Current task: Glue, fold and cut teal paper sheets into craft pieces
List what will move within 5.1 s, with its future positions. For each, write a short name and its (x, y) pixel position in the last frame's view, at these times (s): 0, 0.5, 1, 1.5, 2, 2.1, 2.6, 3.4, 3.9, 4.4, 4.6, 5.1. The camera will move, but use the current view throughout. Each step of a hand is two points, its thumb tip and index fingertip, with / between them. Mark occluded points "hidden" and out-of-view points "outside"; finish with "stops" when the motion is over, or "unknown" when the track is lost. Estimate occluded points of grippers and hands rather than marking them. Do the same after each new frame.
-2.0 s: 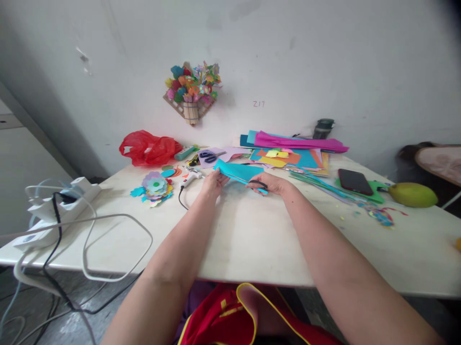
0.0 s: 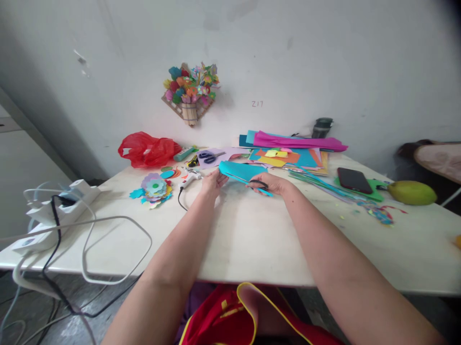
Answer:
teal paper sheet: (243, 172) (245, 172) (245, 172) (246, 169) (246, 169) (246, 170) (248, 170) (249, 171) (251, 171) stops
left hand: (220, 169)/(221, 169) (224, 169)/(224, 169) (222, 170)/(222, 170) (227, 172)/(228, 171) (228, 172)/(227, 173) (229, 173)/(228, 174) (231, 174)/(230, 175) (229, 174)/(229, 174) (230, 174)/(230, 175) (233, 176)/(232, 176) stops

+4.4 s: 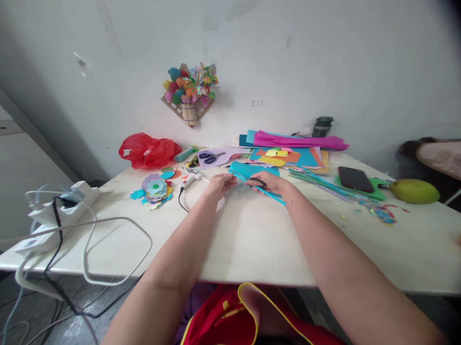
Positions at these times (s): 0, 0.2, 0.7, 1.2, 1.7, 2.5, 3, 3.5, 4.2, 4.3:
thin teal paper strip: (267, 194) (266, 194) (265, 193) (263, 192) (261, 191) (260, 191) (246, 182) (237, 185) (244, 186) (243, 187)
left hand: (233, 176)/(233, 176) (232, 176)/(232, 176) (233, 177)/(233, 177) (230, 175)/(231, 175) (232, 176)/(231, 176) (231, 177)/(231, 177) (218, 171)/(218, 170) (213, 170)/(213, 171) (223, 167)/(220, 169) (228, 167)/(226, 172)
right hand: (246, 185)/(248, 187) (246, 185)/(247, 187) (245, 183)/(245, 187) (244, 183)/(245, 187) (245, 182)/(244, 187) (244, 184)/(246, 188) (246, 179)/(246, 182) (248, 185)/(251, 181) (230, 177)/(233, 184) (231, 178)/(233, 183)

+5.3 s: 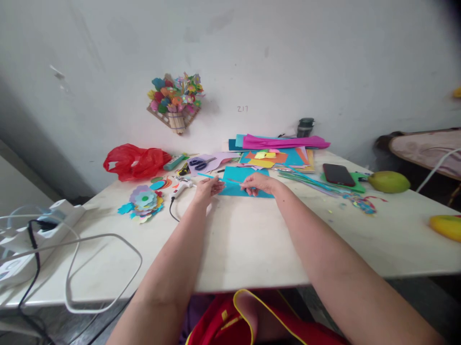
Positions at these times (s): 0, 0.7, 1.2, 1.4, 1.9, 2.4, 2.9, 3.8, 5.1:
small black-handled scissors: hidden (247, 185) (247, 185) (247, 185) (247, 185) (247, 185) (247, 185) (247, 185) (276, 178)
thin teal paper strip: (234, 183) (231, 176) (266, 160) (292, 168) (305, 175) (304, 175) (301, 175) hidden hidden
left hand: (219, 176)/(218, 180) (223, 175)/(224, 178) (234, 184)/(233, 186) (234, 184)/(233, 185) (234, 184)/(233, 185) (233, 184)/(232, 186) (233, 183)/(232, 186) (221, 188)/(216, 187) (218, 192)/(216, 184)
right hand: (239, 186)/(243, 190) (240, 177)/(238, 178) (277, 166)/(275, 166) (297, 167)/(295, 167) (305, 174)/(308, 172) (307, 172)/(304, 169) (303, 174)/(302, 171) (251, 184)/(252, 181) (279, 178)/(280, 177)

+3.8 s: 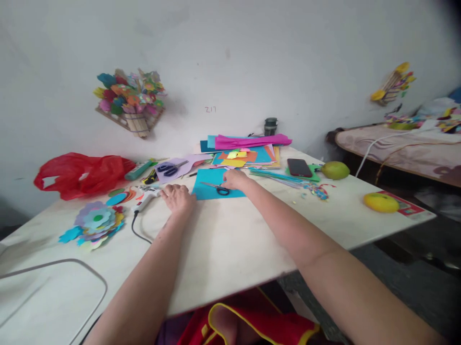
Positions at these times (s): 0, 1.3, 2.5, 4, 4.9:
teal paper sheet: (218, 183) (218, 185) (213, 183) (206, 183) (207, 183)
small black-handled scissors: (219, 189) (248, 177) stops
left hand: (194, 194)/(188, 193) (191, 199)/(188, 190) (188, 186)/(185, 187) (202, 198)/(203, 199) (207, 197)/(206, 198)
right hand: (223, 186)/(225, 183) (250, 177)/(251, 175) (219, 195)/(219, 194) (225, 192)/(224, 192) (216, 194)/(218, 196)

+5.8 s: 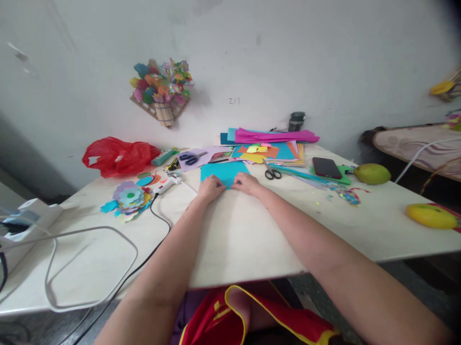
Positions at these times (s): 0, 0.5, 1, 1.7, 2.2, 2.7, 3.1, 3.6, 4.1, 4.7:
left hand: (225, 187)/(223, 188) (224, 186)/(220, 187) (227, 186)/(222, 180) (226, 186)/(231, 180) (238, 193)/(237, 188) (238, 193)/(237, 185) (244, 194)/(241, 186) (249, 194)/(246, 184) (252, 194)/(244, 186) (250, 193)/(235, 188)
right hand: (231, 186)/(235, 187) (230, 187)/(235, 187) (230, 187)/(235, 188) (238, 186)/(242, 186) (238, 186)/(243, 186) (246, 186)/(251, 184) (248, 185)/(252, 183) (248, 184)/(250, 167) unknown

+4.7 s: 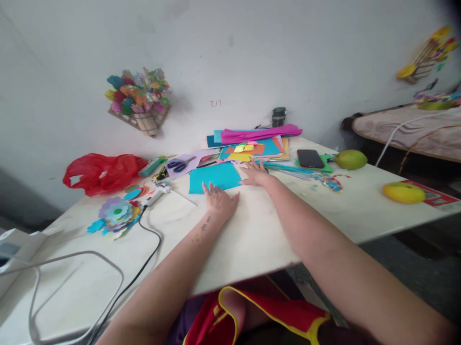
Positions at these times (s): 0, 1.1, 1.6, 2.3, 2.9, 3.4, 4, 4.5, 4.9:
left hand: (239, 193)/(224, 189) (201, 197)/(200, 196) (201, 197)/(198, 195) (199, 194)/(197, 197) (200, 194)/(196, 198) (194, 196)/(190, 198) (210, 191)/(204, 183) (202, 193)/(194, 185) (188, 191)/(182, 182)
right hand: (240, 183)/(240, 167) (215, 192)/(214, 190) (213, 192)/(217, 192) (212, 192)/(215, 191) (211, 192)/(216, 192) (212, 192)/(214, 189) stops

